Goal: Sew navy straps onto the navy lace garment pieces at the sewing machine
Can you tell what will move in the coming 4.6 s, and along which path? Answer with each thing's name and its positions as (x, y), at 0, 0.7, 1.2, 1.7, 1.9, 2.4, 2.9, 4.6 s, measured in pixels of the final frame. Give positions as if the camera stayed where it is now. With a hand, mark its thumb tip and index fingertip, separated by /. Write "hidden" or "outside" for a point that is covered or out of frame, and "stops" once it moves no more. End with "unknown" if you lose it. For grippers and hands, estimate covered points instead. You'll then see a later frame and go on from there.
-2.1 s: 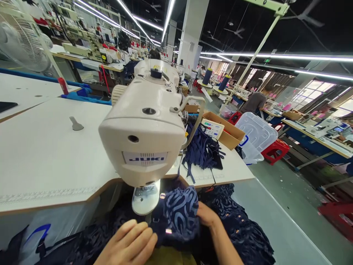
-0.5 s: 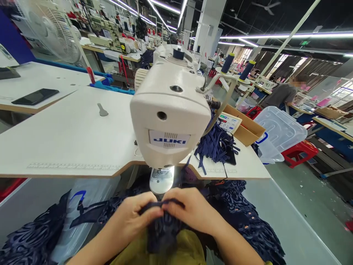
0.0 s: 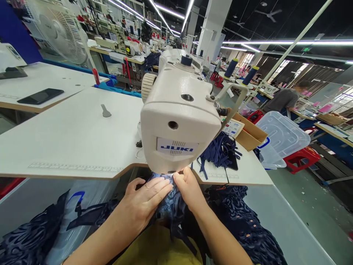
left hand: (155, 198)/(172, 187) (155, 193)/(169, 181) (155, 193)/(168, 179) (152, 192)/(165, 180) (163, 192)/(167, 180) (158, 200)/(173, 185) (158, 200)/(170, 185) (156, 207)/(170, 187)
right hand: (175, 174)/(175, 174) (177, 169)/(175, 173) (176, 168)/(170, 172) (174, 168)/(169, 177) (175, 168)/(170, 172) (176, 173)/(174, 173) (176, 172)/(177, 173) (178, 186)/(175, 192)

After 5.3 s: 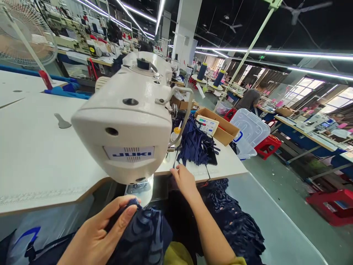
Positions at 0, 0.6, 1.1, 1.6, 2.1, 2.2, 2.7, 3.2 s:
navy lace bra piece: (143, 221) (140, 231) (131, 232) (130, 232) (132, 230) (131, 231) (126, 235) (129, 231)
navy strap: (176, 162) (175, 183) (156, 187) (157, 179) (158, 179) (159, 179) (158, 179) (152, 182)
right hand: (173, 170)/(174, 171) (175, 169)/(173, 172) (171, 165)/(169, 175) (153, 181)/(162, 178) (147, 189)/(153, 177) (147, 189)/(153, 177) (147, 189)/(152, 177) (152, 175)/(152, 167)

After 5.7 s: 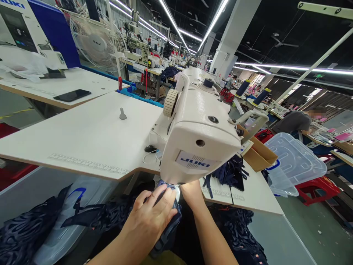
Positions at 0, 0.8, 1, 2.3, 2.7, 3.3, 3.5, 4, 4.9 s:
navy lace bra piece: (168, 225) (171, 221) (170, 223) (162, 224) (170, 217) (176, 215) (176, 216) (177, 209) (163, 202)
left hand: (175, 205)/(179, 194) (175, 203)/(179, 191) (174, 204)/(176, 191) (158, 206)/(152, 211) (164, 213)/(179, 201) (170, 207)/(178, 194) (171, 207)/(178, 195) (171, 204)/(177, 194) (150, 208)/(165, 190)
right hand: (178, 175)/(171, 169) (177, 172)/(172, 167) (177, 173)/(173, 170) (169, 196)/(168, 198) (180, 195)/(176, 191) (182, 186)/(183, 186) (182, 186)/(182, 186) (200, 194)/(199, 195) (187, 192)/(189, 187)

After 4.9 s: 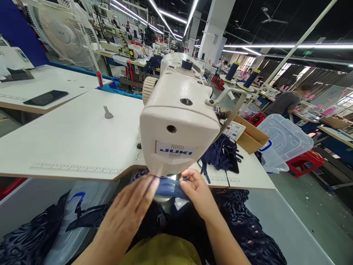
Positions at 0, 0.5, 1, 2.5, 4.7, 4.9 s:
navy lace bra piece: (157, 195) (154, 192) (153, 193) (152, 191) (163, 218) (167, 222)
left hand: (143, 203)/(158, 183) (154, 204)/(170, 191) (151, 201)/(170, 188) (148, 203)/(165, 188) (127, 184)/(137, 183) (162, 197)/(162, 204)
right hand: (181, 183)/(182, 177) (179, 183)/(172, 178) (176, 178)/(171, 183) (175, 177)/(169, 181) (204, 186)/(202, 183) (179, 200)/(174, 196)

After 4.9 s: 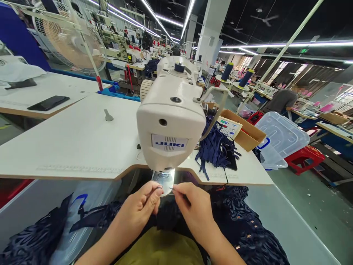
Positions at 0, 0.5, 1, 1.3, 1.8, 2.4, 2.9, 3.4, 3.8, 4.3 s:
navy lace bra piece: (165, 213) (166, 215) (169, 213) (173, 211) (168, 216) (166, 214) (163, 211) (163, 210) (165, 206) (165, 193)
navy strap: hidden hidden hidden hidden hidden (173, 198) (181, 195) (183, 199) (180, 190) (173, 175)
left hand: (161, 191)/(161, 198) (155, 206)/(166, 198) (163, 208)/(167, 197) (167, 207)/(171, 196) (161, 208)/(163, 209) (171, 210)/(169, 214) (170, 217)/(172, 220) (169, 217)/(174, 215) (169, 208)/(169, 209) (156, 205)/(170, 193)
right hand: (177, 193)/(172, 190) (172, 198)/(164, 192) (175, 198)/(166, 195) (184, 187)/(178, 187) (175, 209)/(174, 213) (175, 205)/(169, 204) (173, 212)/(176, 208) (174, 214)/(176, 213) (172, 202)/(175, 201) (169, 182)/(173, 176)

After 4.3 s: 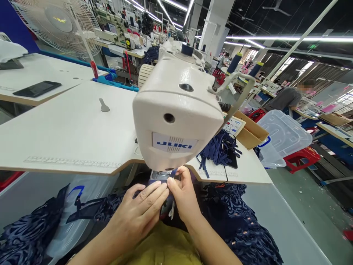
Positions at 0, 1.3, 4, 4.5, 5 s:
second navy lace bra piece: hidden hidden (235, 193) (184, 212) (138, 212)
left hand: (154, 204)/(170, 193) (166, 193)/(171, 181) unknown

